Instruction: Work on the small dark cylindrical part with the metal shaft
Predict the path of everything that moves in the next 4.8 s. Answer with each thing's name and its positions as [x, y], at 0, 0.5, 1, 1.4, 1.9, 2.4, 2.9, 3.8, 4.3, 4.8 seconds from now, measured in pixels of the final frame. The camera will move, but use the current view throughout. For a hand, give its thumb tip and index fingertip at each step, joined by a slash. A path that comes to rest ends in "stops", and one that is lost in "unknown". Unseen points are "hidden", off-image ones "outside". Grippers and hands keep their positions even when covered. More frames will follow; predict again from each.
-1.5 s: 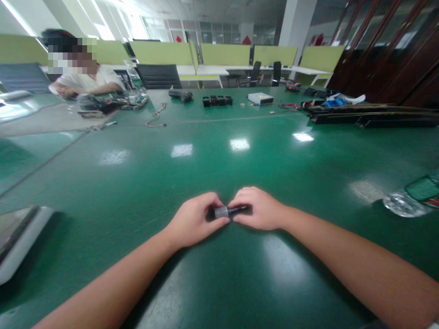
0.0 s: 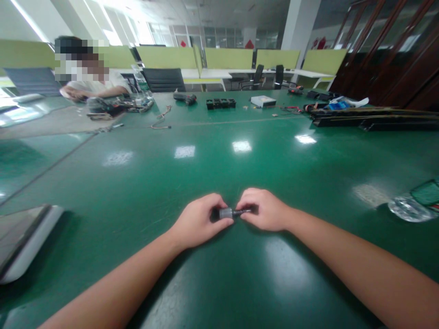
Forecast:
right hand: [243, 216]/[238, 214] [243, 216]/[241, 214] [248, 215]/[245, 212] [250, 214]/[248, 212] [255, 210]/[254, 208] [257, 210]/[255, 208] [248, 213]/[243, 211] [243, 219]/[234, 207] [240, 218]/[235, 213] [239, 217]/[235, 214]

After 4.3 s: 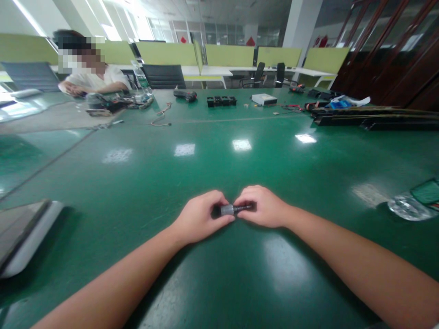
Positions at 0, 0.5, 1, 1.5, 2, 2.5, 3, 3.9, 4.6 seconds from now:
right hand: [240, 215]/[235, 210] [239, 214]/[235, 211] [242, 214]/[238, 212] [244, 214]/[240, 212] [243, 214]/[242, 210] [247, 213]/[247, 209] [250, 212]/[250, 209] [254, 210]/[255, 207] [246, 216]/[234, 203]

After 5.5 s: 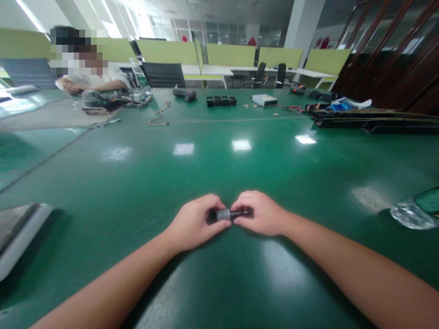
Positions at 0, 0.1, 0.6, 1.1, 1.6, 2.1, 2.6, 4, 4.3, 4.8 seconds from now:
right hand: [236, 221]/[233, 216] [235, 221]/[233, 216] [237, 219]/[235, 217] [239, 220]/[236, 217] [240, 220]/[238, 217] [245, 218]/[244, 216] [254, 213]/[252, 212] [239, 221]/[233, 212] [238, 222]/[232, 213] [236, 221]/[231, 216]

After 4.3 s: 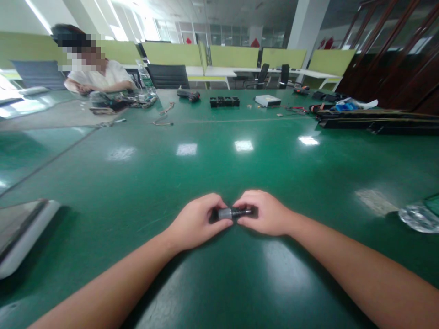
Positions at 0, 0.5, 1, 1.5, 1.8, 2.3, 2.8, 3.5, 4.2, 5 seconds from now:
right hand: [241, 222]/[235, 213] [239, 221]/[234, 216] [242, 219]/[237, 216] [242, 221]/[239, 217] [239, 222]/[239, 216] [242, 219]/[243, 216] [246, 220]/[247, 216] [255, 213]/[257, 209] [255, 215]/[257, 212] [247, 223]/[237, 209]

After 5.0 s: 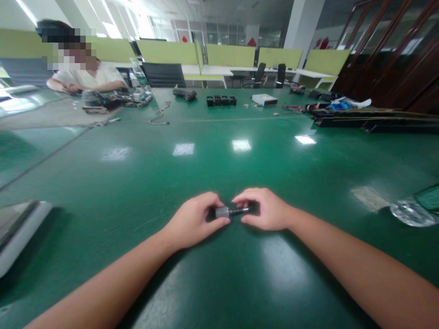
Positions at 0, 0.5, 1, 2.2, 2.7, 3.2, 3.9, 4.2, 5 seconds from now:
right hand: [244, 221]/[233, 206] [237, 218]/[231, 210] [235, 217]/[231, 213] [236, 217]/[232, 214] [240, 216]/[239, 211] [246, 214]/[244, 210] [254, 207]/[252, 204] [250, 211]/[249, 209] [242, 219]/[231, 206]

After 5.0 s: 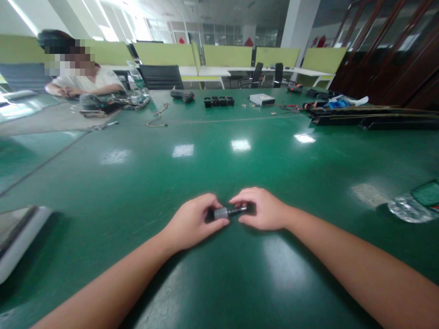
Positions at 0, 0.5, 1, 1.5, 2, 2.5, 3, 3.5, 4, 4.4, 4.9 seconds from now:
right hand: [241, 220]/[230, 206] [236, 219]/[229, 210] [235, 217]/[232, 215] [236, 218]/[233, 215] [237, 219]/[234, 215] [238, 218]/[236, 215] [240, 217]/[239, 213] [243, 216]/[242, 212] [246, 214]/[245, 211] [248, 213]/[247, 210] [253, 210]/[252, 208]

